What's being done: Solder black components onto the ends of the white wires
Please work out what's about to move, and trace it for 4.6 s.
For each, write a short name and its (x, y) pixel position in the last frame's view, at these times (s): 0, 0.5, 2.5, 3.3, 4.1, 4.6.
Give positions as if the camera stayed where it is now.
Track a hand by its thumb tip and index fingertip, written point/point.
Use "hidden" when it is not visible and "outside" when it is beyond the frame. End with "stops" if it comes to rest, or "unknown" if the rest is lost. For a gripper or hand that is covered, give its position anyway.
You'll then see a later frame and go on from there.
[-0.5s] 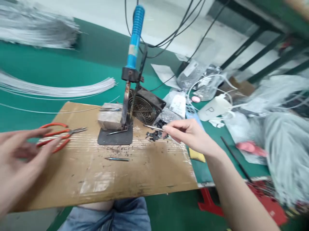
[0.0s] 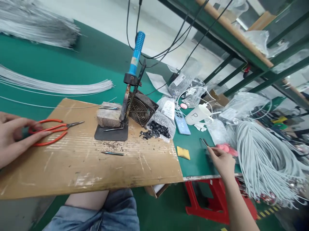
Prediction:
orange-handled scissors: (87, 149) (113, 168) (191, 147) stops
flat metal file: (183, 133) (183, 133) hidden (118, 176) (113, 184) (108, 176)
pointed metal soldering tip: (113, 153) (113, 153) (110, 193) (113, 189) (111, 191) (111, 188)
right hand: (206, 146)/(209, 153) (157, 174)/(144, 163) unknown

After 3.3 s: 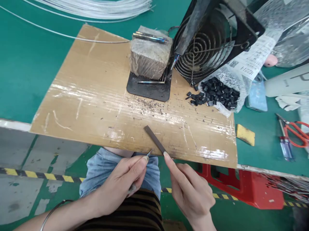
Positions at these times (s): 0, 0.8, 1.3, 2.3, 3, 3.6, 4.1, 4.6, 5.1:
flat metal file: (160, 146) (154, 154) (148, 144) (156, 159) (150, 150) (154, 154) (149, 143) (150, 147) (155, 157)
left hand: (150, 156)/(136, 188) (146, 157)/(136, 182) (144, 157)/(136, 182) (144, 156)/(135, 180) (142, 158)/(132, 179) (140, 158)/(134, 178) (140, 158)/(133, 179) (139, 158)/(134, 180) (142, 158)/(137, 181)
right hand: (179, 170)/(173, 159) (175, 176)/(165, 164) (170, 170)/(163, 160) (173, 175)/(164, 164) (169, 172)/(162, 163) (172, 175)/(164, 165) (170, 170)/(165, 161) (170, 171)/(163, 161) (171, 174)/(165, 164)

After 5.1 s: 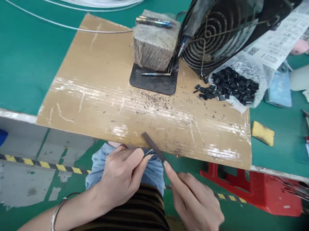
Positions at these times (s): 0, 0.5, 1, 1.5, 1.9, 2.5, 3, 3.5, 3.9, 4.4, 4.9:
flat metal file: (158, 153) (153, 138) (155, 144) (153, 139) (153, 139) (162, 158) (158, 151) (155, 141) (154, 139) (154, 141) (157, 154)
left hand: (145, 153)/(139, 176) (144, 155)/(142, 175) (146, 154)/(145, 175) (145, 154)/(143, 174) (143, 155)/(142, 175) (145, 154)/(142, 174) (144, 155)/(141, 174) (147, 154)/(142, 176) (144, 154)/(140, 174) (144, 155)/(138, 176) (144, 155)/(138, 176)
right hand: (176, 171)/(170, 161) (169, 159)/(164, 148) (175, 168)/(168, 157) (175, 167)/(167, 157) (175, 167)/(167, 157) (177, 174)/(171, 164) (175, 173)/(169, 162) (176, 168)/(169, 161) (177, 168)/(170, 160) (175, 168)/(169, 159) (176, 174)/(169, 164)

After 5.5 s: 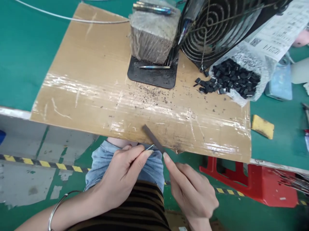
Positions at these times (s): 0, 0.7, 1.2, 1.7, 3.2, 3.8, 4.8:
flat metal file: (158, 145) (160, 155) (158, 145) (153, 136) (161, 153) (158, 140) (155, 150)
right hand: (177, 168)/(172, 160) (176, 170)/(169, 160) (177, 168)/(172, 158) (176, 164)/(169, 155) (176, 168)/(170, 162) (168, 162)/(168, 149) (178, 173)/(170, 164)

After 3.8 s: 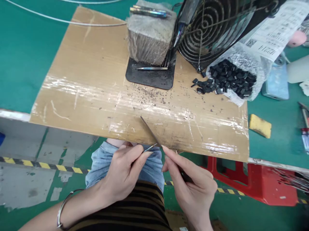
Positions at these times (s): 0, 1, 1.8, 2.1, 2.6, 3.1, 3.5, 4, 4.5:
flat metal file: (156, 140) (154, 150) (150, 138) (151, 138) (151, 136) (155, 146) (155, 147) (159, 153) (155, 144)
left hand: (144, 151)/(135, 170) (143, 148)/(139, 171) (144, 150)/(141, 170) (145, 149)/(140, 171) (144, 149)/(141, 170) (143, 151)/(141, 171) (144, 149)/(136, 172) stops
right hand: (166, 162)/(166, 148) (177, 172)/(168, 164) (172, 164)/(162, 150) (172, 164)/(164, 152) (172, 162)/(164, 150) (173, 165)/(162, 153) (174, 166)/(167, 157) (174, 167)/(168, 159) (173, 163)/(167, 157)

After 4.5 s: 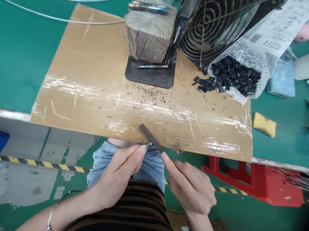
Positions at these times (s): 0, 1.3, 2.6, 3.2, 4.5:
flat metal file: (156, 144) (149, 133) (152, 140) (156, 145) (151, 135)
right hand: (174, 164)/(168, 157) (172, 160)/(163, 150) (172, 163)/(165, 154) stops

